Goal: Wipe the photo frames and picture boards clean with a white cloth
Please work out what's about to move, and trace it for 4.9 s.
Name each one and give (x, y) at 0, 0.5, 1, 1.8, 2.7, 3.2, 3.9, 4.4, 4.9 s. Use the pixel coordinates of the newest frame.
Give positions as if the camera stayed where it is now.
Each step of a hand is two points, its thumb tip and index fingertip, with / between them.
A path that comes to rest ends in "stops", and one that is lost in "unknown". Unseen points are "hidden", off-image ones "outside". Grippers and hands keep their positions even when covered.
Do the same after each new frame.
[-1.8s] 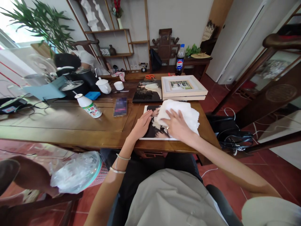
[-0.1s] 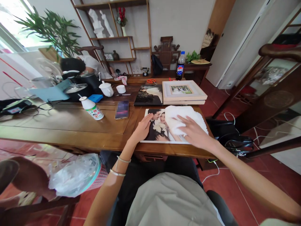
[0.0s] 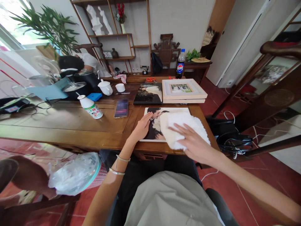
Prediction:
white cloth: (184, 130) (181, 111) (183, 138) (180, 122) (177, 120) (177, 112) (175, 128) (172, 127) (176, 118)
right hand: (188, 147)/(176, 146) (181, 117)/(173, 116) (191, 156)/(175, 155) (185, 132)/(172, 132) (178, 130)/(167, 128) (174, 122)/(165, 120) (171, 141)/(160, 136) (168, 144)/(157, 139) (167, 125)/(160, 119)

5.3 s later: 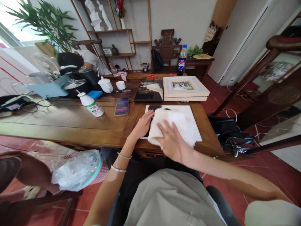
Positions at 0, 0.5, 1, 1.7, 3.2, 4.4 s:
white cloth: (171, 128) (170, 120) (176, 135) (159, 104) (186, 112) (178, 132)
right hand: (161, 144)/(153, 137) (161, 132)/(155, 127) (173, 153)/(162, 149) (155, 107)/(148, 104) (190, 121)/(178, 116) (185, 149)/(171, 148)

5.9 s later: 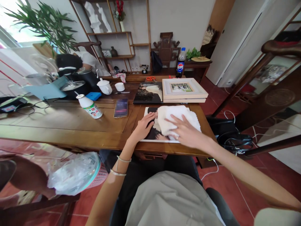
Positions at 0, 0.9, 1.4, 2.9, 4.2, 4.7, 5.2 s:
white cloth: (178, 122) (175, 121) (178, 118) (157, 107) (184, 110) (185, 136) (181, 110)
right hand: (174, 134)/(166, 134) (168, 132)/(160, 130) (169, 126)/(162, 123) (149, 108)/(145, 106) (182, 116)/(176, 111) (200, 152)/(180, 151) (179, 118)/(173, 115)

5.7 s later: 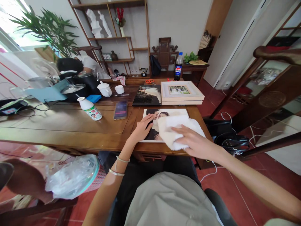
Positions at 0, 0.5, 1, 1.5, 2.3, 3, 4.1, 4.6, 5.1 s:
white cloth: (180, 132) (180, 111) (178, 139) (177, 111) (174, 117) (175, 128) (180, 130) (156, 108) (187, 113)
right hand: (188, 144)/(174, 145) (177, 117)/(171, 114) (184, 156)/(171, 156) (175, 119)/(167, 117) (169, 126)/(160, 122) (171, 141)/(160, 136) (179, 136)/(169, 135) (148, 112)/(145, 112) (185, 118)/(179, 112)

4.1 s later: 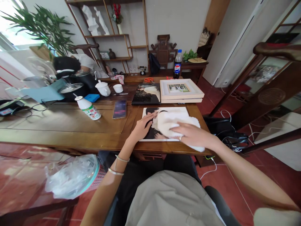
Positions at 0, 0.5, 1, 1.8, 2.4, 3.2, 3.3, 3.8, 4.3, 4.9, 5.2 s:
white cloth: (180, 129) (155, 106) (187, 112) (179, 108) (181, 135) (180, 133) (179, 138) (176, 109) (176, 133) (175, 114) (176, 135)
right hand: (179, 135)/(169, 134) (147, 111)/(144, 111) (185, 116)/(178, 111) (179, 114)/(173, 111) (196, 147)/(180, 149) (184, 146)/(172, 147) (186, 153)/(172, 155) (173, 115)/(168, 112) (186, 148)/(175, 149) (172, 122)/(164, 123) (177, 151)/(165, 150)

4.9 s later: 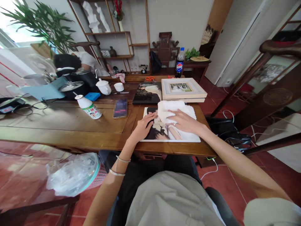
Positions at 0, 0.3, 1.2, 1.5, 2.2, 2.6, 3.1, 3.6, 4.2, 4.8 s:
white cloth: (177, 114) (177, 136) (169, 124) (170, 136) (166, 109) (169, 107) (171, 108) (179, 122) (184, 115) (180, 110)
left hand: (153, 121)/(158, 117) (153, 121)/(158, 116) (152, 117)/(155, 113) (153, 118)/(157, 114) (155, 123)/(159, 115) (156, 123)/(159, 115) (155, 123)/(158, 115) (157, 126)/(157, 112) (153, 121)/(157, 115) (153, 121)/(157, 115)
right hand: (173, 123)/(165, 123) (179, 153)/(166, 151) (160, 141)/(154, 137) (170, 155)/(159, 153) (154, 107)/(152, 105) (160, 109)/(157, 107) (166, 115)/(160, 114) (178, 132)/(168, 133) (186, 127)/(176, 128) (177, 118)/(174, 116)

